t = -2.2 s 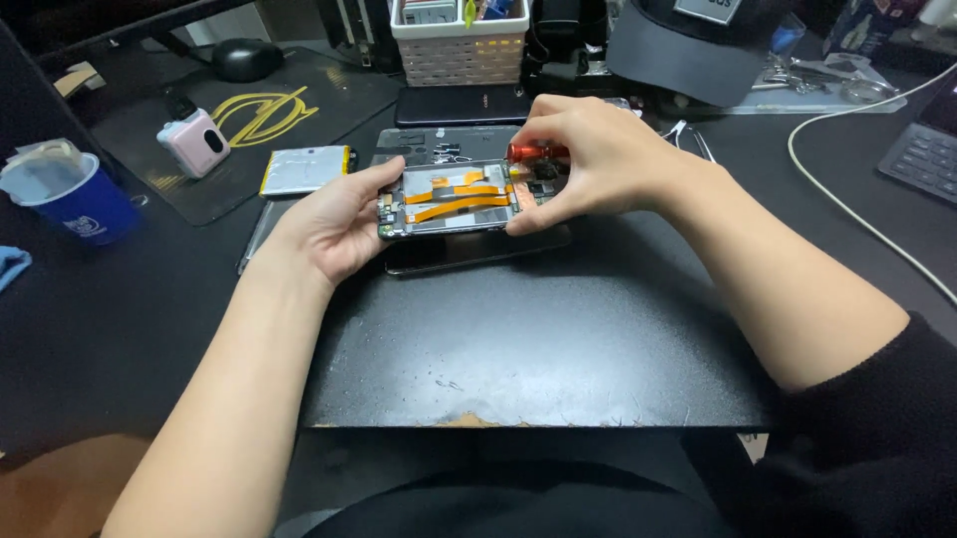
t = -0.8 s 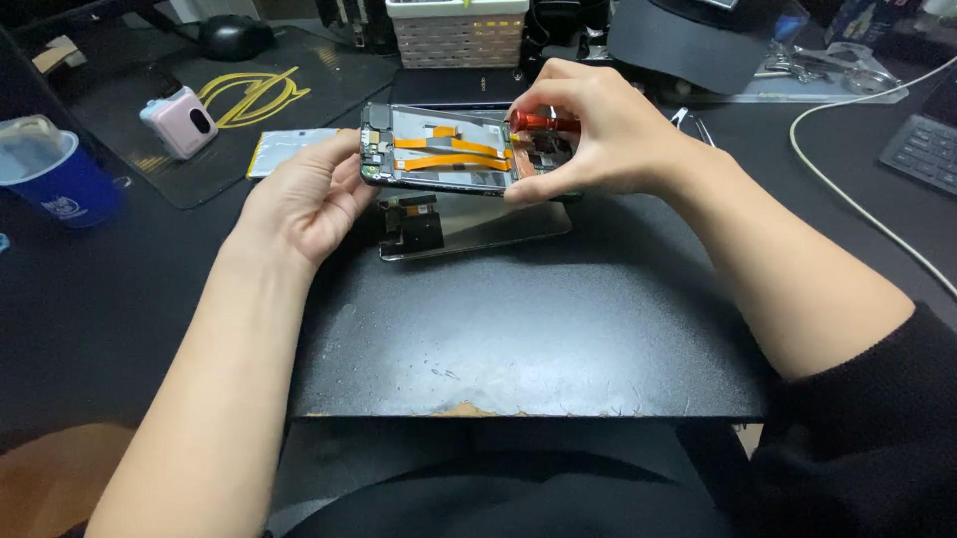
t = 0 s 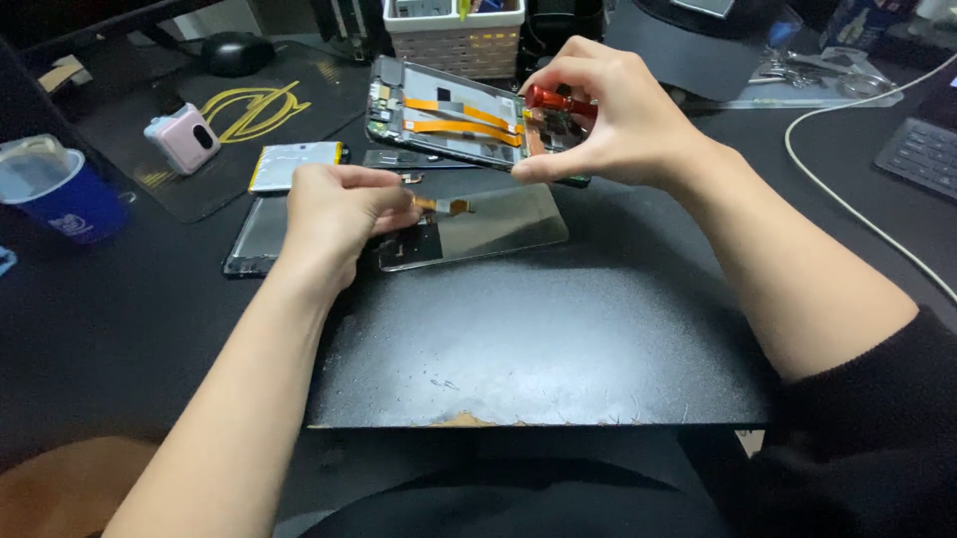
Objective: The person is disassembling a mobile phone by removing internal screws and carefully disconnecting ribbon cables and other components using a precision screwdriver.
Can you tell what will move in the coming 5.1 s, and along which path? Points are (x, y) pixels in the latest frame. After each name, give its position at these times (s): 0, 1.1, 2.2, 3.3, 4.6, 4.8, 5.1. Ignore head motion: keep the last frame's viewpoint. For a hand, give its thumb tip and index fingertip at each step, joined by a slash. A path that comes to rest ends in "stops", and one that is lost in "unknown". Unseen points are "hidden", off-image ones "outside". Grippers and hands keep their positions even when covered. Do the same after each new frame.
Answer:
opened phone chassis with orange ribbon cables: (476, 123) (477, 126) (488, 106) (498, 103) (497, 105) (496, 113) (491, 149)
red precision screwdriver: (559, 102) (558, 106) (574, 93) (580, 90) (582, 92) (576, 97) (568, 120)
phone display panel with flex cable: (476, 227) (473, 225) (405, 276) (346, 307) (346, 307) (362, 290) (307, 266)
silver phone battery with yellow edge: (293, 163) (293, 163) (293, 163) (306, 169) (324, 103) stops
black phone housing frame: (262, 232) (262, 232) (262, 232) (318, 213) (316, 145) stops
left hand: (411, 199)/(403, 184) (432, 180)/(431, 173) (419, 317)/(339, 308) (343, 210)/(220, 143) (375, 260)/(305, 232) (400, 302)/(290, 223) (342, 267)/(229, 209)
right hand: (520, 177)/(524, 109) (519, 178)/(523, 114) (528, 162)/(537, 97) (538, 158)/(545, 91) (536, 162)/(547, 93) (535, 170)/(543, 103) (531, 195)/(535, 132)

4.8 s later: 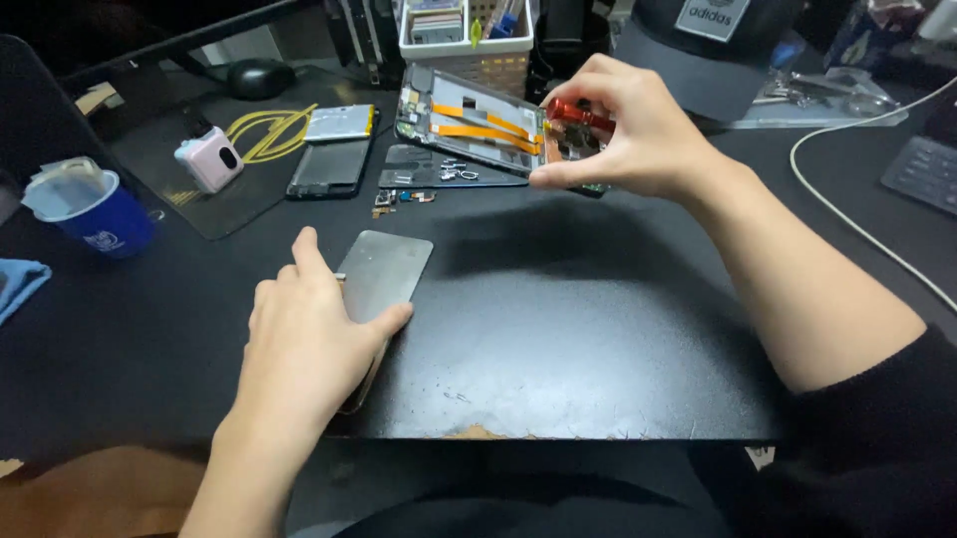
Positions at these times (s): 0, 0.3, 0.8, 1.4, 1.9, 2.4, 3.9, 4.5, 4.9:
opened phone chassis with orange ribbon cables: (501, 130) (496, 164) (487, 222) (492, 225) (501, 224) (478, 224) stops
red precision screwdriver: (577, 115) (569, 136) (541, 180) (538, 188) (579, 127) (567, 132) (459, 170) (431, 180) (420, 179)
phone display panel with flex cable: (371, 299) (319, 276) (304, 255) (305, 294) stops
left hand: (407, 310)/(304, 235) (352, 277)/(247, 222) (338, 249)/(240, 200) (495, 265)/(481, 159) (496, 208)/(494, 212) (388, 153)/(395, 150) (426, 237)/(422, 178) (427, 239)/(427, 180) (429, 238)/(429, 188)
right hand: (538, 184)/(546, 121) (534, 208)/(538, 148) (519, 252)/(525, 186) (516, 257)/(526, 195) (586, 50)/(557, 91) (583, 53)/(546, 97) (445, 167)/(473, 117) (421, 188)/(433, 127) (397, 211)/(410, 124)

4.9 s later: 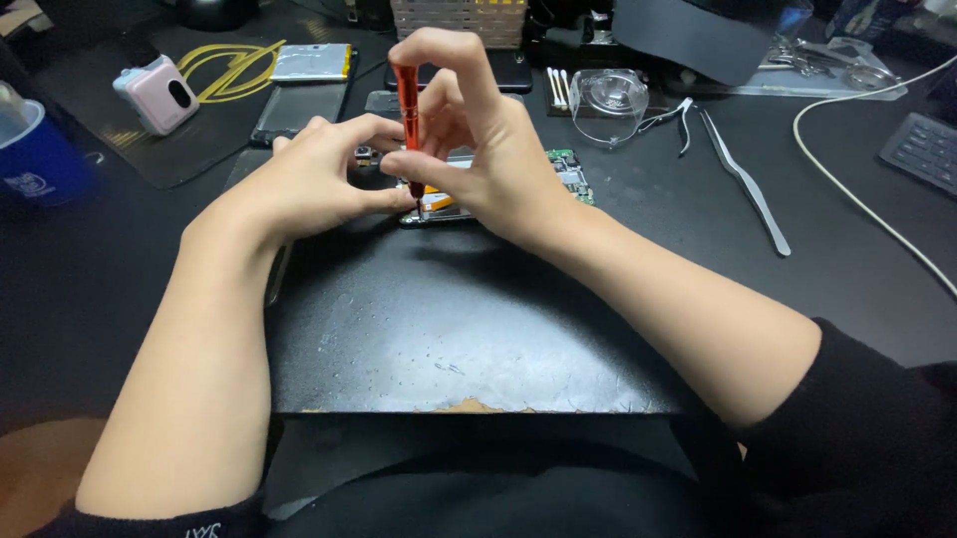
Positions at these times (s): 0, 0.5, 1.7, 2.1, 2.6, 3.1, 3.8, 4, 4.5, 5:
left hand: (417, 202)/(416, 145) (416, 207)/(417, 160) (419, 205)/(410, 183) (419, 207)/(409, 182) (419, 202)/(411, 181) (418, 208)/(400, 184) (416, 205)/(409, 184) stops
right hand: (382, 167)/(402, 61) (400, 148)/(407, 47) (428, 145)/(419, 53) (390, 169)/(419, 61) (402, 159)/(420, 58) (430, 156)/(422, 53) (398, 165)/(416, 59) (395, 162)/(413, 52) (403, 166)/(420, 57) (398, 158)/(415, 59)

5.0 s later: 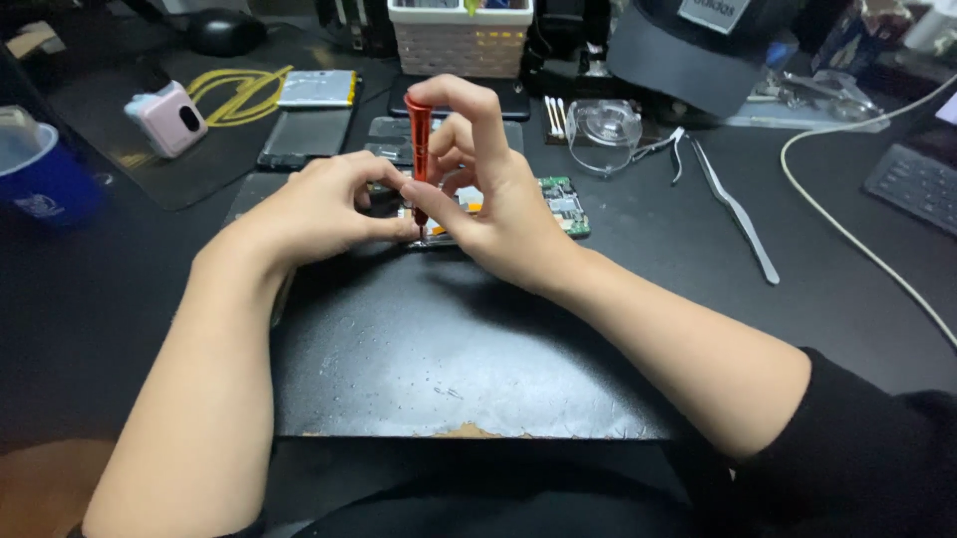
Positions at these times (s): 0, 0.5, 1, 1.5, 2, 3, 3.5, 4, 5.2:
right hand: (403, 189)/(423, 98) (420, 178)/(427, 84) (406, 188)/(421, 91) (402, 194)/(426, 98) (415, 184)/(421, 92) (422, 179)/(431, 91) (415, 183)/(430, 95) (411, 184)/(439, 103) (427, 173)/(433, 90)

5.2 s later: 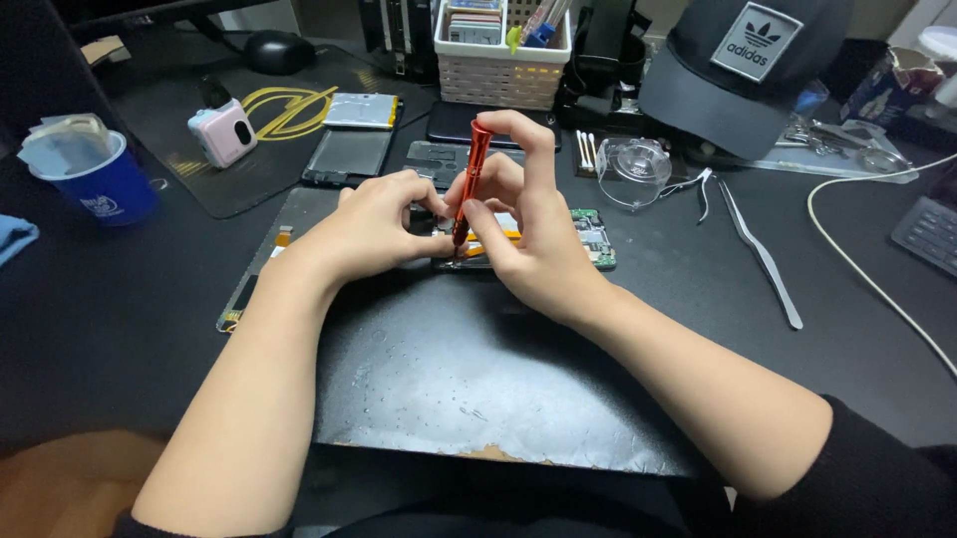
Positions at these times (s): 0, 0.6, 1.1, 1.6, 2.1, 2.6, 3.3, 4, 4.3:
left hand: (457, 249)/(442, 230) (459, 248)/(439, 233) (459, 247)/(437, 233) (456, 245)/(440, 234) (454, 249)/(441, 231) (454, 249)/(436, 233) (456, 251)/(436, 233) (440, 268)/(444, 264) (443, 280)/(446, 266)
right hand: (466, 204)/(479, 130) (459, 210)/(471, 130) (444, 213)/(477, 134) (438, 217)/(469, 135) (463, 208)/(473, 128) (447, 217)/(467, 134) (437, 218)/(467, 136) (446, 213)/(472, 134) (457, 205)/(481, 125)

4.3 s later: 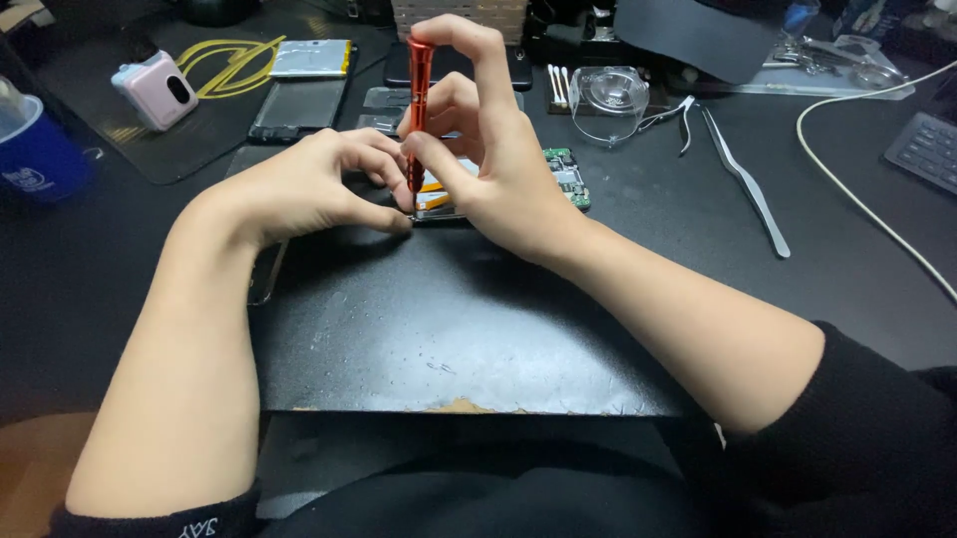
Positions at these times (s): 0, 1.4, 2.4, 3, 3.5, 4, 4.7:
red precision screwdriver: (417, 123) (467, 74) (466, 105) (465, 106) (467, 103) (436, 116) (432, 120)
left hand: (408, 233)/(411, 217) (412, 223)/(410, 223) (402, 220)/(405, 223) (404, 222)/(405, 226) (422, 195)/(425, 185) (412, 203)/(390, 175) (412, 201)/(390, 179)
right hand: (408, 143)/(421, 42) (452, 84)/(491, 5) (448, 107)/(486, 38) (447, 109)/(485, 40) (449, 104)/(488, 34) (416, 124)/(451, 41) (413, 129)/(448, 47)

